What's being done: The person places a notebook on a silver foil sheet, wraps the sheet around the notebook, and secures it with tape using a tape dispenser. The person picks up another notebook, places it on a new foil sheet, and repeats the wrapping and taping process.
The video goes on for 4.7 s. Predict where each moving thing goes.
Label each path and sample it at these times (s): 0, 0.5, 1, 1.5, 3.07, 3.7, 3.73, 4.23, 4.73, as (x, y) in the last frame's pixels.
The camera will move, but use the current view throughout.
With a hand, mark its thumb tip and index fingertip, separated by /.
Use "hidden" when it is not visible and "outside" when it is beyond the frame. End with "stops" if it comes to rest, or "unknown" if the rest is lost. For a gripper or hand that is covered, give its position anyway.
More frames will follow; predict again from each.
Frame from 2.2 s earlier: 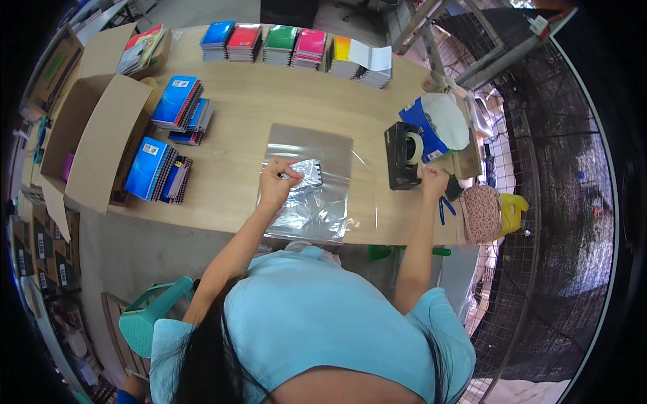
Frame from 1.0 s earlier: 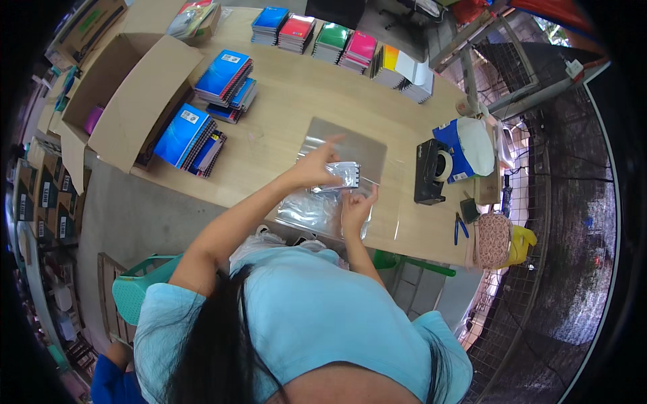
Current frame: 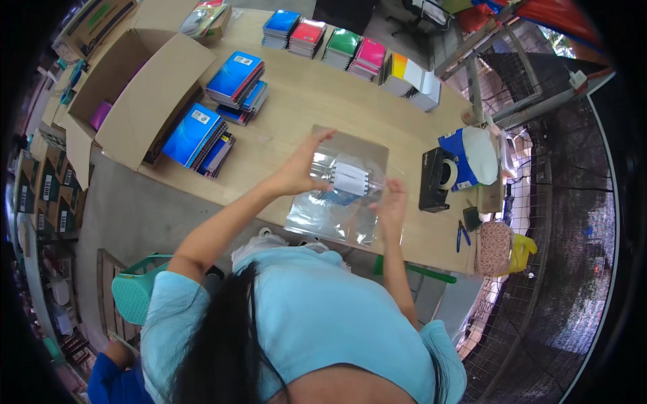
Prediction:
plastic-wrapped notebook bundle with purple cover: (349, 182) (341, 178) (343, 184) (344, 187) (341, 189) (339, 186) (336, 186) (345, 191) (348, 188)
left hand: (332, 190)/(340, 147) (332, 193)/(319, 162) (317, 200)/(341, 182) (301, 213)/(346, 195) (341, 191)/(345, 180) (336, 186)/(339, 180) (331, 186)/(334, 180) (343, 191)/(342, 191) (345, 202)/(345, 149)
right hand: (360, 204)/(386, 174) (338, 192)/(368, 168) (371, 194)/(362, 185) (364, 190)/(360, 184) (348, 198)/(346, 191) (441, 200)/(440, 202) (436, 200)/(437, 202) (367, 189)/(386, 175) (360, 204)/(388, 196)

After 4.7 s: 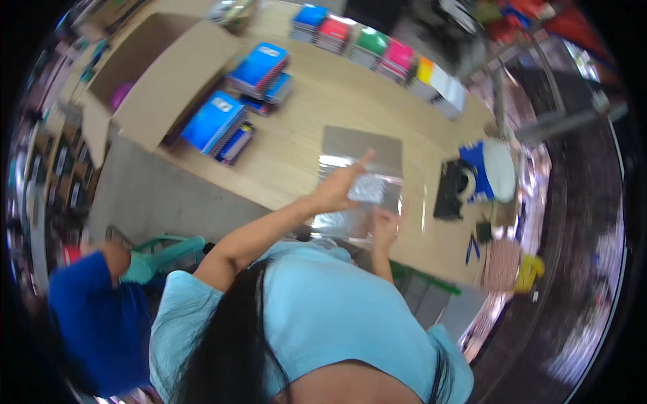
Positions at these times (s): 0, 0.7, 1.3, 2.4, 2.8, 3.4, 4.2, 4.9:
plastic-wrapped notebook bundle with purple cover: (367, 190) (169, 17) (170, 51) (169, 42) (169, 42) hidden hidden hidden
stack of spiral notebooks with blue cover: (213, 123) (213, 123) (213, 123) (213, 123) (221, 119) (401, 186) (378, 184) (363, 175)
left hand: (363, 204)/(369, 151) (192, 170)/(164, 152) (195, 191)/(199, 175) (254, 136)/(242, 122) (207, 131)/(188, 138) (338, 213)/(346, 165) (365, 210)/(361, 171) (334, 234)/(348, 214)
right hand: (376, 208)/(406, 203) (169, 10)/outside (161, 52)/(157, 37) (388, 184)/(387, 178) (237, 107)/(251, 113) (400, 195)/(418, 181) (372, 191)/(393, 178) (353, 168)/(360, 155)

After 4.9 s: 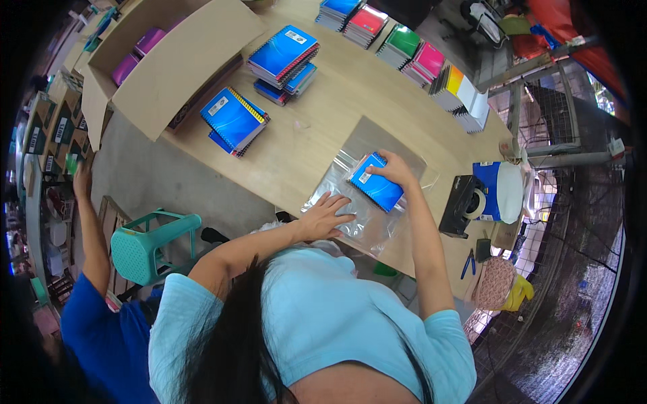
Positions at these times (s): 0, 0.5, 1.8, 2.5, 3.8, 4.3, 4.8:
clear shiny wrapping sheet: (364, 187) (369, 185) (371, 190) (373, 188) (377, 179) stops
left hand: (339, 236)/(356, 217) (360, 152)/(353, 146) (336, 200)/(337, 196) (376, 223)/(396, 205) (357, 222)/(383, 206) (357, 220)/(385, 207) (366, 209)/(386, 196)
right hand: (367, 170)/(374, 157) (416, 170)/(397, 177) (374, 232)/(392, 225) (414, 190)/(415, 192) (394, 154)/(394, 150) (393, 160)/(395, 156) (386, 178)/(382, 173)

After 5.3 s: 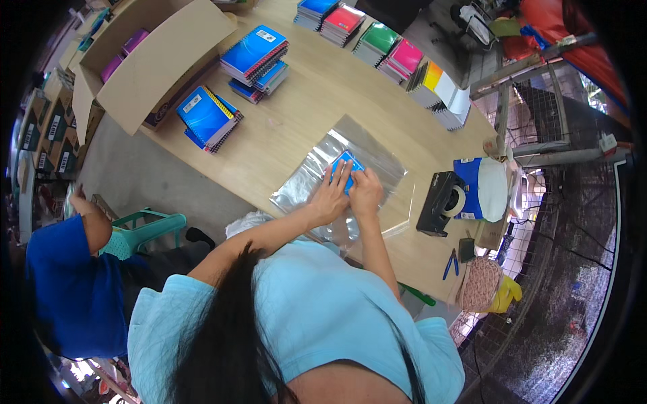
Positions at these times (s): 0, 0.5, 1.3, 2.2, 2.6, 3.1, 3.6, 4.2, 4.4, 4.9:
stack of spiral notebooks with blue cover: (351, 174) (356, 176) (354, 181) (353, 179) (352, 180) (359, 184) (356, 184) (361, 189) stops
clear shiny wrapping sheet: (349, 176) (353, 179) (351, 182) (352, 180) (349, 181) (357, 185) (355, 185) (360, 189) stops
left hand: (344, 199)/(348, 184) (329, 186)/(346, 179) (332, 188)/(351, 175) (336, 191)/(353, 174) (299, 162)/(287, 139) (343, 209)/(337, 161) (321, 185)/(350, 177) (312, 194)/(354, 200) (344, 209)/(365, 198) (362, 196)/(367, 179)
right hand: (354, 177)/(353, 174) (339, 194)/(350, 176) (448, 225)/(448, 226) (351, 182)/(389, 173) (351, 199)/(383, 171) (341, 197)/(375, 172) (384, 202)/(381, 194) (362, 190)/(393, 157) stops

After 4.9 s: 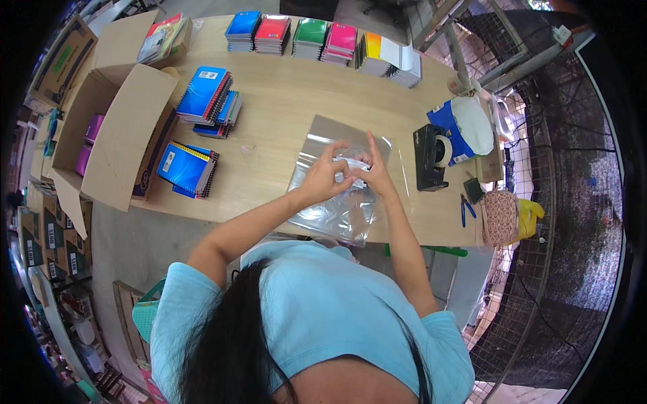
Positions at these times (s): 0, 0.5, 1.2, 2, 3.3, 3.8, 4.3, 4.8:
stack of spiral notebooks with blue cover: (352, 172) (349, 173) (345, 171) (354, 170) (339, 177) stops
clear shiny wrapping sheet: (352, 173) (349, 173) (345, 171) (354, 170) (339, 177) stops
left hand: (353, 181)/(351, 164) (351, 177)/(351, 169) (343, 176)/(342, 171) (355, 187)/(373, 144) (335, 196)/(328, 160) (325, 194)/(330, 178) (308, 195)/(336, 181) (319, 203)/(348, 190)
right hand: (350, 172)/(369, 132) (359, 183)/(358, 177) (430, 192)/(429, 192) (352, 186)/(385, 178) (331, 196)/(352, 160) (362, 152)/(372, 139) (366, 173)/(361, 169) (339, 179)/(333, 162)

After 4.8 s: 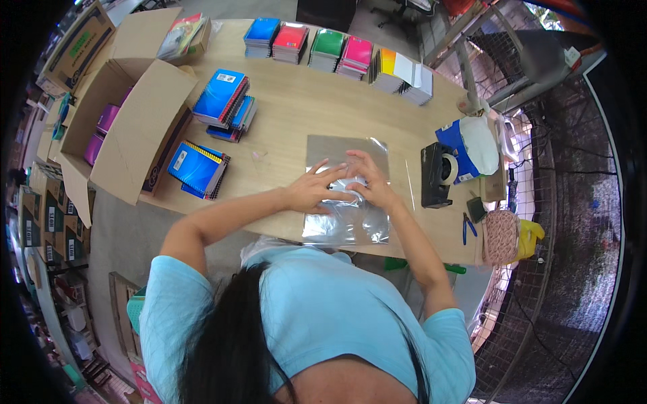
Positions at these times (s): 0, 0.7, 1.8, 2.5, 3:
left hand: (326, 212)/(355, 202) (349, 193)/(343, 186) (343, 191)/(344, 186) (348, 193)/(347, 177) (344, 239)/(377, 233)
right hand: (347, 191)/(343, 174) (365, 176)/(375, 148) (448, 207)/(446, 211) (353, 201)/(389, 189) (381, 193)/(355, 190)

